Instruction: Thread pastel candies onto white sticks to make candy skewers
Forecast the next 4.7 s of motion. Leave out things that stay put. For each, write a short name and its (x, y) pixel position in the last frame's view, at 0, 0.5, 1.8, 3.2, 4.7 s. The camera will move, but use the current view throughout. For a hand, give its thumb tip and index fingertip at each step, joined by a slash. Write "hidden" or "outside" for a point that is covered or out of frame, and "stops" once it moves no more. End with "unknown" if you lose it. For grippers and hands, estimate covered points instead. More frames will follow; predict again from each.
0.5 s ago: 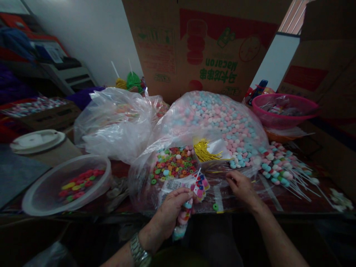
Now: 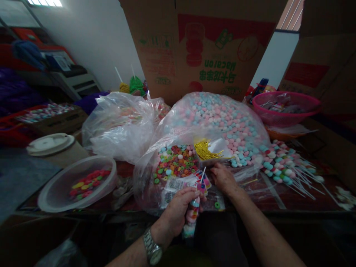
left hand: (200, 194)/(203, 198) (201, 192)/(202, 195) (197, 192)/(199, 196) (201, 201)/(195, 193) (186, 183)/(184, 183)
right hand: (214, 173)/(210, 174) (218, 177)/(216, 182) (220, 173)/(218, 175) (204, 203)/(202, 211) (263, 229)/(261, 220)

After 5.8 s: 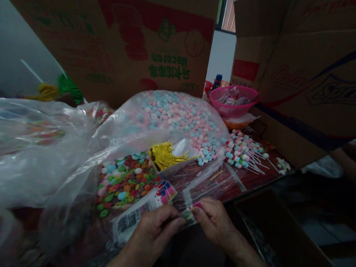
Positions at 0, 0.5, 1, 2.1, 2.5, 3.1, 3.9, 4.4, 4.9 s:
pastel candy skewer: hidden hidden (204, 206) (190, 222) (172, 239) (160, 240) outside outside outside
printed clear candy wrapper: (186, 216) (167, 207) (151, 219) (173, 230) (177, 236) (163, 238) outside outside outside
left hand: (182, 220)/(177, 230) (161, 211)/(167, 208) (149, 216)/(155, 222) (185, 257)/(184, 221) (192, 258)/(183, 242) unknown
right hand: (197, 205)/(200, 219) (254, 152)/(251, 153) (236, 212)/(228, 210) (223, 223)/(218, 228) (196, 232)/(194, 237) (193, 210)/(198, 221) (167, 230)/(168, 240) (172, 255)/(159, 255) (170, 192)/(172, 204)

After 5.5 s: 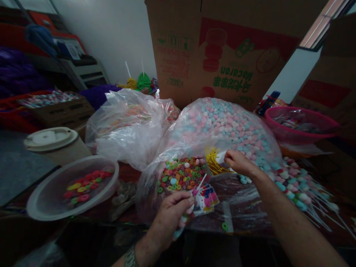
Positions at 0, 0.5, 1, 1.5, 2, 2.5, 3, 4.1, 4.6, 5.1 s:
pastel candy skewer: (187, 212) (186, 212) (184, 211) (188, 232) (194, 247) (189, 245) (202, 208) hidden hidden hidden
printed clear candy wrapper: (186, 213) (186, 212) (183, 211) (188, 233) (193, 249) (187, 247) (203, 204) hidden hidden hidden
gold twist tie: hidden hidden (231, 154) (195, 204) (204, 220) (203, 226) (197, 231) hidden hidden hidden
left hand: (194, 199)/(193, 201) (194, 200)/(192, 202) (191, 198)/(190, 201) (197, 212)/(199, 219) (205, 225)/(202, 230) (204, 224)/(194, 213) (160, 240)/outside (192, 194)/(191, 196) (208, 205)/(205, 207) (205, 188)/(207, 190)
right hand: (222, 163)/(222, 159) (218, 164)/(218, 160) (222, 157)/(222, 160) (200, 210)/(196, 189) (207, 226)/(204, 218) (209, 231)/(205, 241) (198, 234)/(203, 255) outside/(294, 261) (218, 203)/(215, 208) (221, 192)/(221, 188)

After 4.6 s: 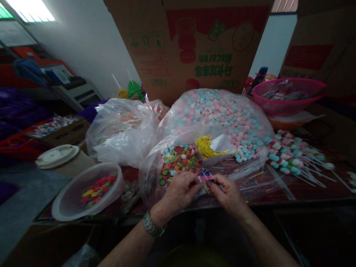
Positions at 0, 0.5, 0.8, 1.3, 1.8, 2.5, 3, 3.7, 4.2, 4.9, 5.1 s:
pastel candy skewer: hidden hidden hidden hidden hidden (246, 184) (228, 201) (211, 208) (213, 216) (204, 214) (203, 217)
printed clear candy wrapper: (197, 180) (203, 181) (209, 181) (224, 188) (215, 175) (204, 185) (216, 203) (210, 207) (211, 217) (204, 214) (203, 217)
left hand: (201, 186)/(199, 188) (199, 173)/(201, 175) (211, 183)/(212, 180) (225, 192)/(224, 195) (209, 176)/(214, 177) (203, 184)/(208, 183) (234, 225)/(222, 204) (212, 215)/(219, 194) (225, 254)/(228, 193) (220, 234)/(223, 196) (208, 226)/(209, 223)
right hand: (208, 182)/(208, 187) (215, 174)/(214, 171) (218, 182)/(219, 190) (233, 188)/(237, 202) (291, 147)/(296, 155) (287, 193)/(274, 187) (261, 200)/(254, 207) (247, 211)/(248, 220) (245, 209)/(247, 220) (227, 214)/(229, 222) (231, 208)/(234, 217)

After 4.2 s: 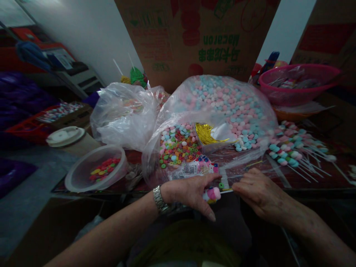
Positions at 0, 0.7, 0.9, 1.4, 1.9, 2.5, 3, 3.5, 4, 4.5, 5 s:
pastel candy skewer: (207, 195) (199, 193) (197, 195) (201, 188) (188, 219) (181, 199) (177, 185) (176, 185) (186, 198) (183, 216) (187, 175)
printed clear candy wrapper: (206, 196) (199, 193) (198, 195) (201, 188) (188, 220) (181, 200) (177, 185) (175, 185) (186, 198) (181, 219) (186, 176)
gold twist tie: hidden hidden hidden hidden hidden hidden hidden (211, 139) (191, 175) (194, 199) hidden
left hand: (215, 225)/(223, 177) (212, 209)/(218, 178) (201, 202)/(203, 200) (206, 187)/(204, 195) (209, 201)/(205, 208) (197, 194)/(200, 196) (185, 173)/(185, 181) (184, 168)/(186, 175) (194, 182)/(195, 192) (196, 198)/(197, 197) (185, 174)/(182, 167)
right hand: (238, 190)/(239, 200) (220, 194)/(221, 201) (225, 189)/(226, 196) (209, 187)/(207, 185) (216, 180)/(207, 172) (204, 186)/(208, 205) (208, 140)/(210, 138) (210, 142)/(207, 145) (193, 176)/(200, 188) (191, 201)/(188, 206) (198, 184)/(191, 181)

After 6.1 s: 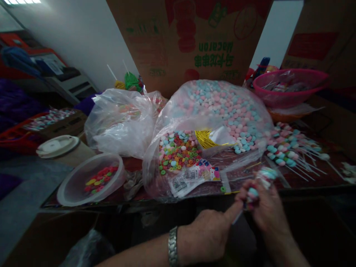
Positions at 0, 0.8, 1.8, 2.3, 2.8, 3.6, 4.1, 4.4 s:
pastel candy skewer: hidden hidden hidden (254, 171) (236, 185) (211, 191) (209, 193) (207, 210)
printed clear candy wrapper: hidden (209, 174) (217, 163) (212, 172) (218, 188) (214, 190) (210, 192) (206, 212)
left hand: (230, 227)/(241, 213) (207, 173)/(205, 178) (213, 169)/(216, 166) (210, 175)/(216, 168) (229, 201)/(224, 191) (212, 206)/(207, 190) (220, 196)/(216, 200) (216, 193)/(215, 204)
right hand: (257, 181)/(256, 179) (216, 174)/(214, 164) (312, 162)/(303, 165) (293, 180)/(278, 172) (274, 186)/(259, 182) (244, 186)/(231, 168) (222, 187)/(220, 182) (218, 191)/(217, 199)

